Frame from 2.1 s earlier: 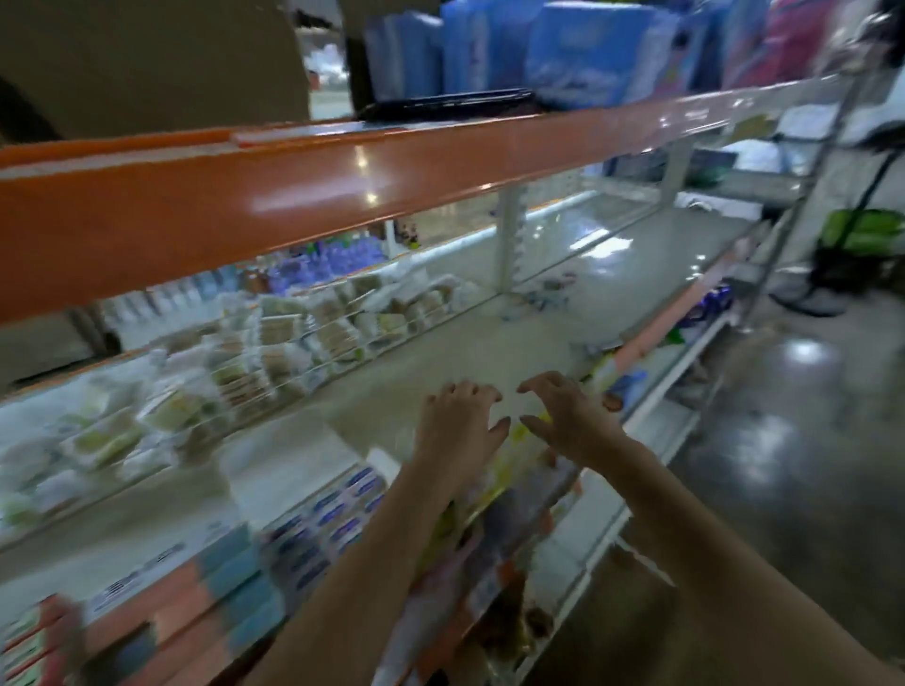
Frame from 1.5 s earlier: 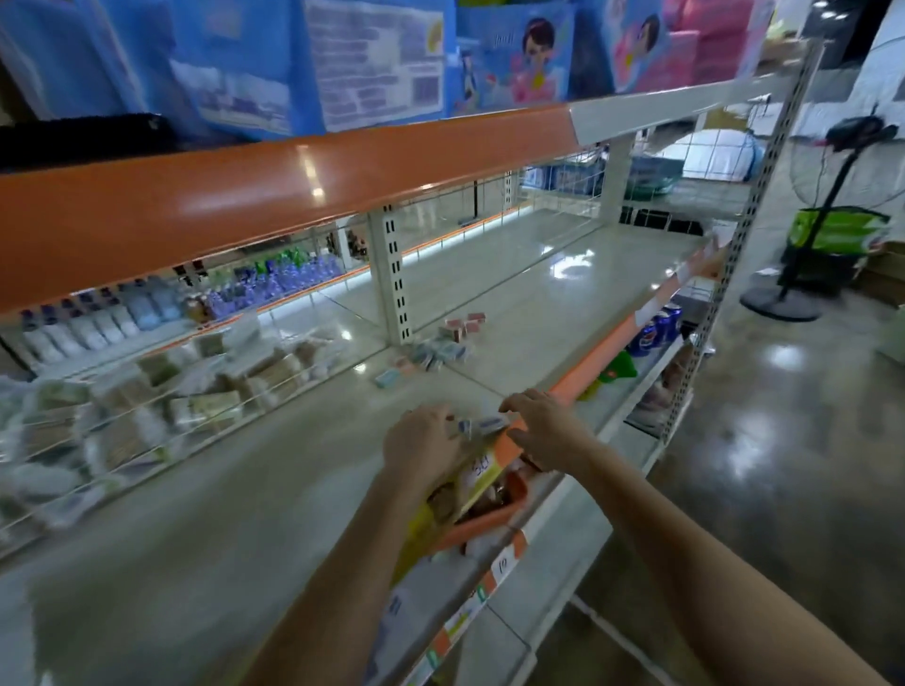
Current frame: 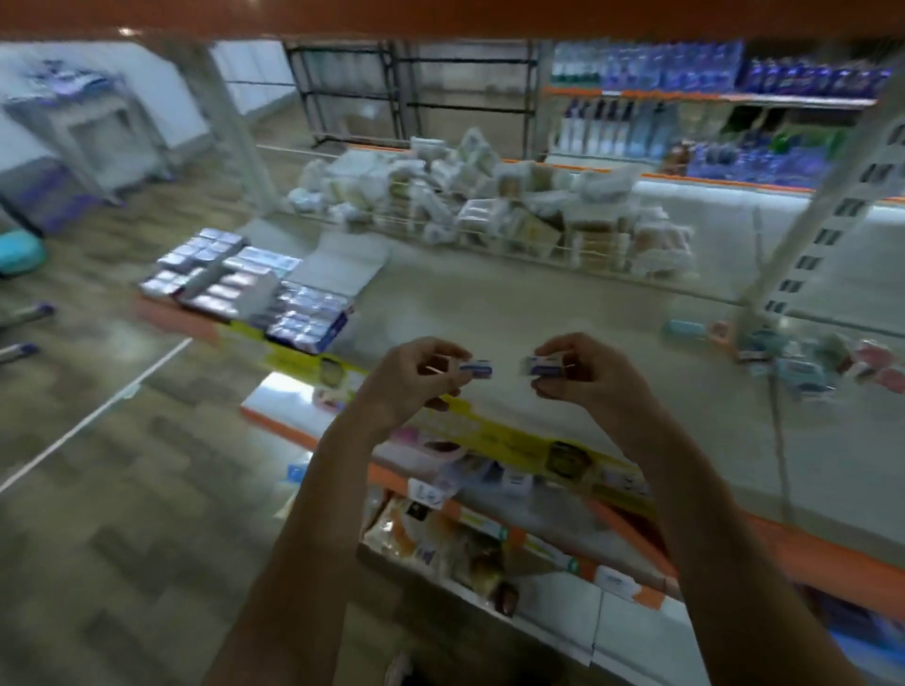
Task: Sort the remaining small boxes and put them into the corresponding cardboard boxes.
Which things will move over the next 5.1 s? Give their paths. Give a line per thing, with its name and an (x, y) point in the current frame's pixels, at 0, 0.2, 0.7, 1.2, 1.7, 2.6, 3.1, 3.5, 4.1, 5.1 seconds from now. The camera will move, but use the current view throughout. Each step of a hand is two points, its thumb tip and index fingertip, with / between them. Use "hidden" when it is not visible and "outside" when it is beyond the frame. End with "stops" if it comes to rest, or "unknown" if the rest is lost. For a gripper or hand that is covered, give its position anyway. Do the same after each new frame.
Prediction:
blue-and-white boxed eraser: (475, 369) (347, 359) (227, 327) (225, 276) (245, 273) hidden hidden hidden hidden hidden
blue-and-white boxed eraser: (546, 368) (399, 352) (232, 314) (238, 286) (246, 286) hidden hidden hidden hidden hidden
light blue eraser: (686, 330) (686, 330) (686, 330) (686, 330) (686, 330) (686, 330) (686, 330) (686, 330) (688, 331) (485, 333)
left hand: (466, 375)/(469, 360) (342, 367)/(337, 351) (223, 332)/(223, 318) (220, 279)/(226, 269) (238, 272)/(247, 265) (292, 300)/(301, 298) (393, 323)/(410, 313) (631, 417)/(649, 386) (687, 329)/(681, 317) (473, 346)/(472, 326)
right hand: (537, 387)/(538, 360) (416, 370)/(413, 345) (275, 327)/(274, 312) (277, 299)/(281, 289) (279, 303)/(289, 288) (336, 318)/(353, 310) (416, 356)/(444, 340) (642, 439)/(680, 407) (804, 378)/(825, 342) (553, 334)/(539, 343)

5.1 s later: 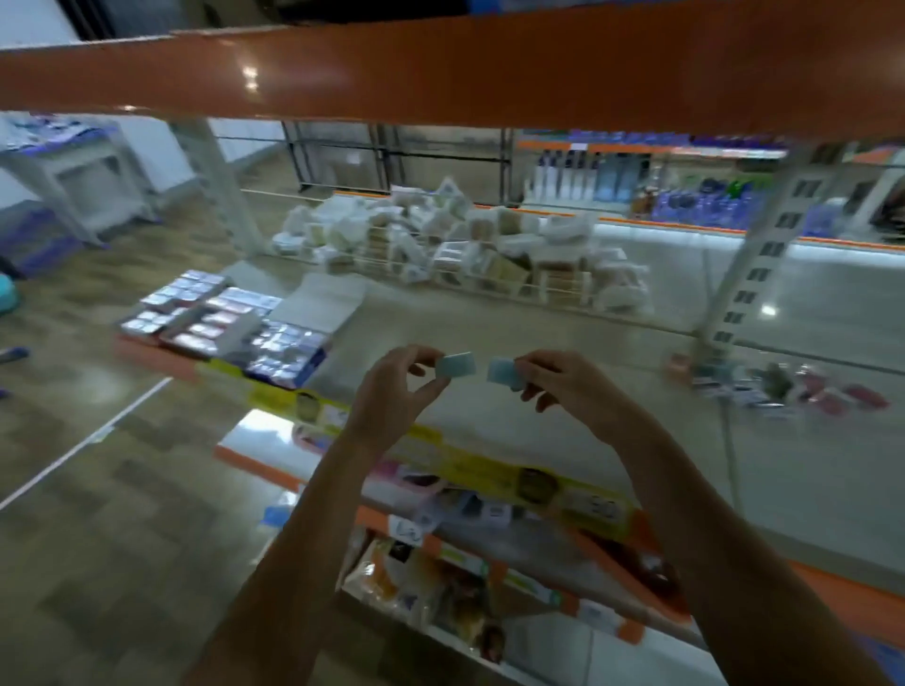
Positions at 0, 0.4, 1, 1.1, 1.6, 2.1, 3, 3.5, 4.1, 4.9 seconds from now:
light blue eraser: (455, 365) (249, 373) (170, 321) (171, 310) (155, 282) (158, 285) (186, 312) (184, 308) (185, 306) hidden
light blue eraser: (505, 372) (303, 366) (194, 304) (193, 291) (204, 306) (213, 313) hidden hidden hidden hidden
left hand: (444, 377)/(442, 358) (242, 384)/(243, 359) (164, 335)/(162, 314) (162, 322)/(162, 303) (156, 293)/(159, 276) (160, 294)/(171, 280) (193, 321)/(211, 304) (197, 312)/(216, 303) (379, 416)/(412, 391) (785, 410)/(788, 388)
right hand: (517, 364)/(505, 373) (309, 365)/(303, 363) (191, 317)/(190, 291) (187, 306)/(189, 280) (196, 309)/(206, 297) (205, 313)/(219, 302) (245, 316)/(261, 319) (239, 313)/(257, 319) (413, 426)/(442, 405) (836, 484)/(850, 462)

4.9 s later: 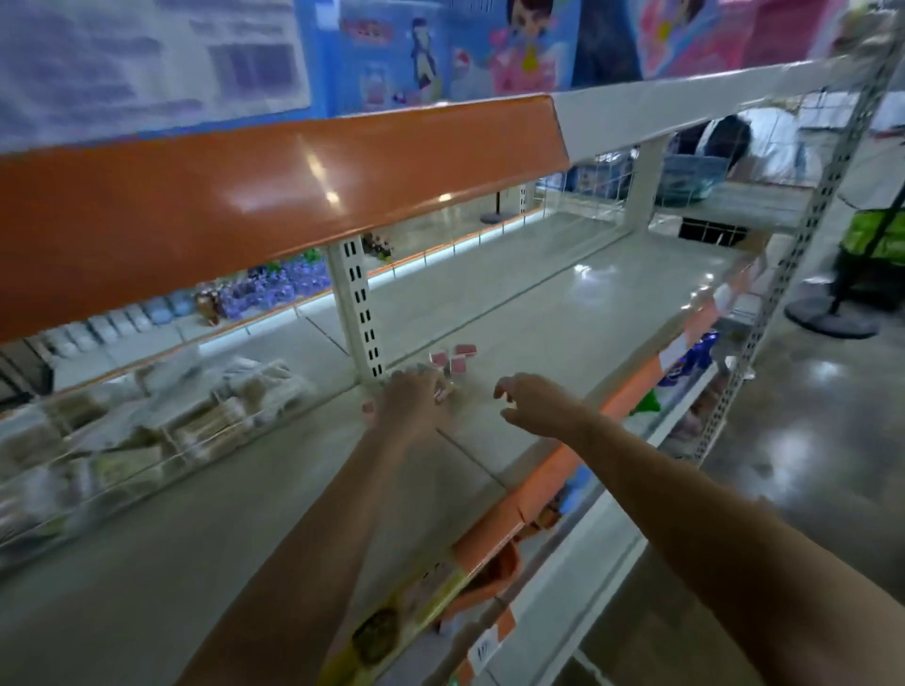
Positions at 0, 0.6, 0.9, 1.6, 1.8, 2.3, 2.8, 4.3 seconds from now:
red-and-white boxed eraser: hidden hidden (434, 370) (460, 398) (437, 437) outside hidden hidden
red-and-white boxed eraser: hidden (454, 363) (452, 359) (485, 366) (459, 400) outside outside hidden
left hand: (450, 390)/(438, 376) (424, 369)/(419, 357) (442, 372)/(437, 363) (458, 406)/(455, 390) (447, 457)/(428, 429) outside unknown
right hand: (503, 409)/(495, 392) (453, 368)/(449, 352) (464, 353)/(457, 352) (493, 383)/(474, 366) (467, 419)/(448, 397) outside unknown

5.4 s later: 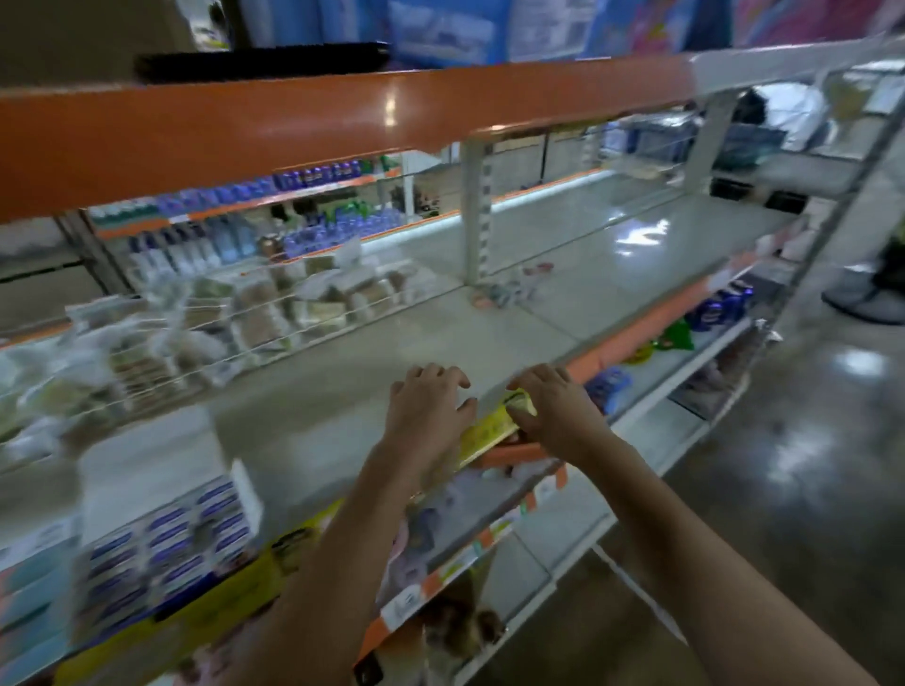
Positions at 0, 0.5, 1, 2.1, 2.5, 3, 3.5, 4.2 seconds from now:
blue-and-white boxed eraser: hidden hidden hidden (411, 431) (248, 610) (131, 588) (134, 555) hidden
blue-and-white boxed eraser: hidden hidden (532, 292) (448, 402) (317, 514) (212, 504) (224, 518) hidden
left hand: (474, 396)/(465, 380) (522, 312)/(512, 300) (513, 298)/(498, 291) (411, 417)/(419, 427) (260, 609)/(242, 596) (145, 588)/(120, 577) (137, 559)/(127, 534) (221, 525)/(217, 510)
right hand: (508, 406)/(509, 382) (565, 314)/(568, 300) (527, 291)/(533, 276) (444, 412)/(437, 403) (304, 535)/(295, 524) (204, 515)/(191, 504) (203, 516)/(208, 501) (269, 496)/(268, 473)

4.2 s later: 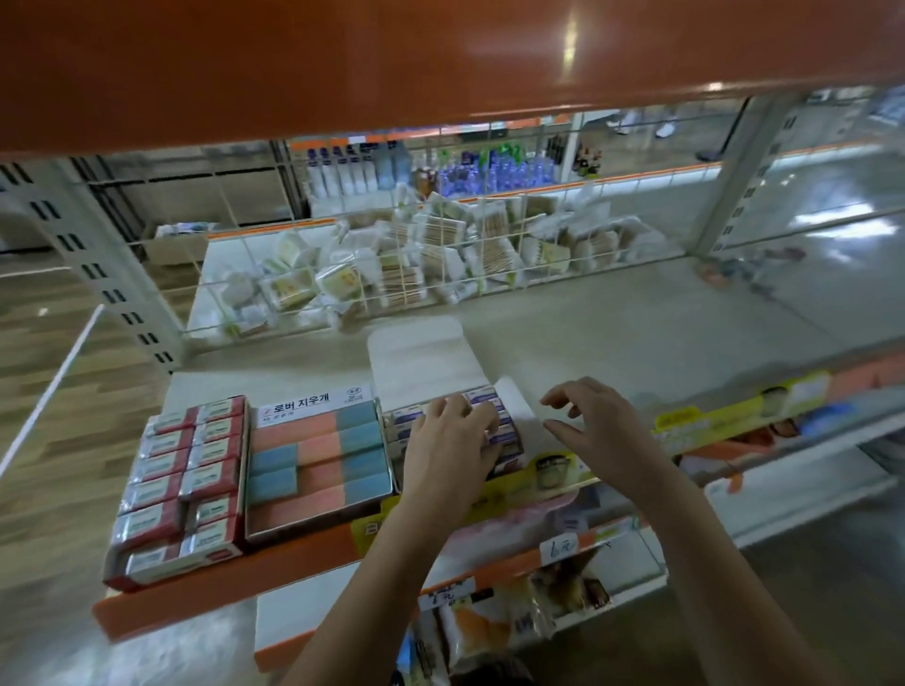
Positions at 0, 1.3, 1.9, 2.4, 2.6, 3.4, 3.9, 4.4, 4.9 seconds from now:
salmon pink eraser: hidden hidden (712, 289) (769, 307) (790, 332) (641, 551) (456, 475) (391, 448) (396, 444)
blue-and-white boxed eraser: hidden (794, 287) (773, 288) (788, 302) (777, 320) (615, 472) (495, 412) (454, 424) (471, 437)
left hand: (499, 430)/(494, 416) (740, 283)/(723, 271) (723, 290)/(705, 286) (766, 319)/(741, 305) (775, 339)/(747, 327) (582, 555)/(567, 517) (428, 480)/(411, 445) (372, 434)/(399, 409) (382, 441)/(396, 419)
right hand: (544, 418)/(539, 397) (808, 312)/(812, 296) (771, 285)/(756, 273) (786, 309)/(760, 291) (778, 331)/(752, 312) (612, 482)/(585, 473) (490, 422)/(468, 418) (455, 434)/(434, 422) (470, 444)/(453, 429)

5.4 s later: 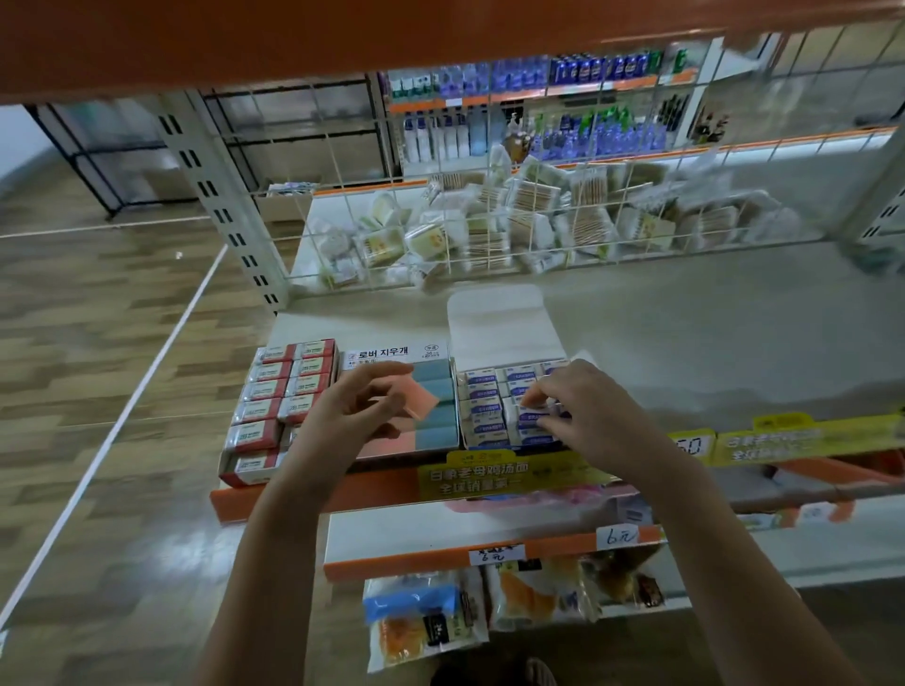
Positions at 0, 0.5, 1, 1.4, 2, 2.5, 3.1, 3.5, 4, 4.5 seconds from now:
salmon pink eraser: (413, 397) (404, 432) (435, 410) hidden hidden hidden hidden hidden hidden hidden
light blue eraser: hidden hidden hidden hidden hidden hidden (878, 251) (895, 254) outside (880, 484)
red-and-white boxed eraser: outside outside outside outside outside outside outside outside outside (865, 437)
left hand: (401, 392)/(412, 368) (400, 436)/(398, 411) (432, 405)/(422, 388) (462, 352)/(462, 336) outside outside (900, 250)/(875, 246) outside/(904, 244) outside (886, 507)/(870, 460)
right hand: (534, 414)/(523, 399) (529, 411)/(520, 396) (476, 413)/(472, 402) (536, 372)/(527, 356) outside outside outside outside outside (885, 412)/outside

